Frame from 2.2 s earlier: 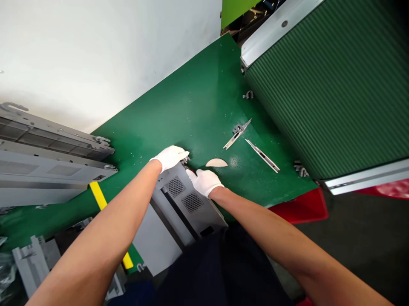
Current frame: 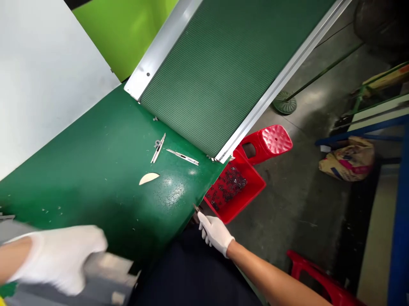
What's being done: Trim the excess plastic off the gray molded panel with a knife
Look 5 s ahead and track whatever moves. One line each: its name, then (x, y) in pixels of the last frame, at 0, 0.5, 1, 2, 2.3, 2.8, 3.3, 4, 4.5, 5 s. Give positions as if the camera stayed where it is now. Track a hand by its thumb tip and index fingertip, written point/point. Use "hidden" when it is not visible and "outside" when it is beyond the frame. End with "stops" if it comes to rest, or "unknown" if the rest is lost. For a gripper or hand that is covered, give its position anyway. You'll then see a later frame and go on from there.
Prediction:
gray molded plastic panel: hidden hidden (93, 276) (98, 267) (97, 266) (97, 268) (97, 269) (96, 272) (91, 275) (90, 276)
red and black cutting pliers: (199, 214) (192, 218) (180, 224) (171, 222) (169, 221) (168, 221) (165, 221) (167, 219) stops
right hand: (201, 212)/(201, 229) (188, 206)/(189, 221) (177, 229)/(183, 229) (168, 226)/(177, 228) (166, 226)/(176, 226) (165, 225)/(178, 225) (159, 225)/(173, 225) (162, 224)/(175, 222) stops

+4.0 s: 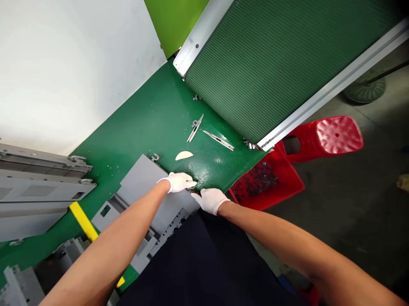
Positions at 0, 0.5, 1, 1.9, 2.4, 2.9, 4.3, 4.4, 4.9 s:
gray molded plastic panel: (143, 215) (140, 216) (140, 216) (140, 216) (143, 213) (152, 216) (148, 211) stops
red and black cutting pliers: (196, 192) (197, 192) (197, 192) (196, 192) (213, 198) (203, 196) (164, 172) stops
left hand: (198, 183)/(189, 189) (197, 184)/(190, 189) (196, 184)/(189, 189) (196, 183)/(189, 187) (211, 153)/(211, 151) (169, 159)/(163, 167) (160, 161)/(162, 165) stops
right hand: (192, 194)/(202, 197) (193, 194)/(202, 198) (194, 196)/(204, 199) (193, 194)/(203, 196) (213, 195)/(215, 209) (202, 194)/(205, 207) (160, 174)/(172, 180) stops

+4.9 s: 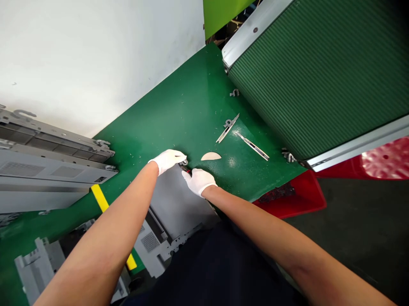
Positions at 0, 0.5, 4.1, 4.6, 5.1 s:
gray molded plastic panel: (173, 212) (173, 212) outside hidden hidden
red and black cutting pliers: (187, 170) (188, 168) (155, 295) stops
slim metal utility knife: (254, 146) (254, 146) hidden (149, 294) (36, 211)
left hand: (187, 159)/(186, 162) (189, 158)/(187, 161) outside outside outside

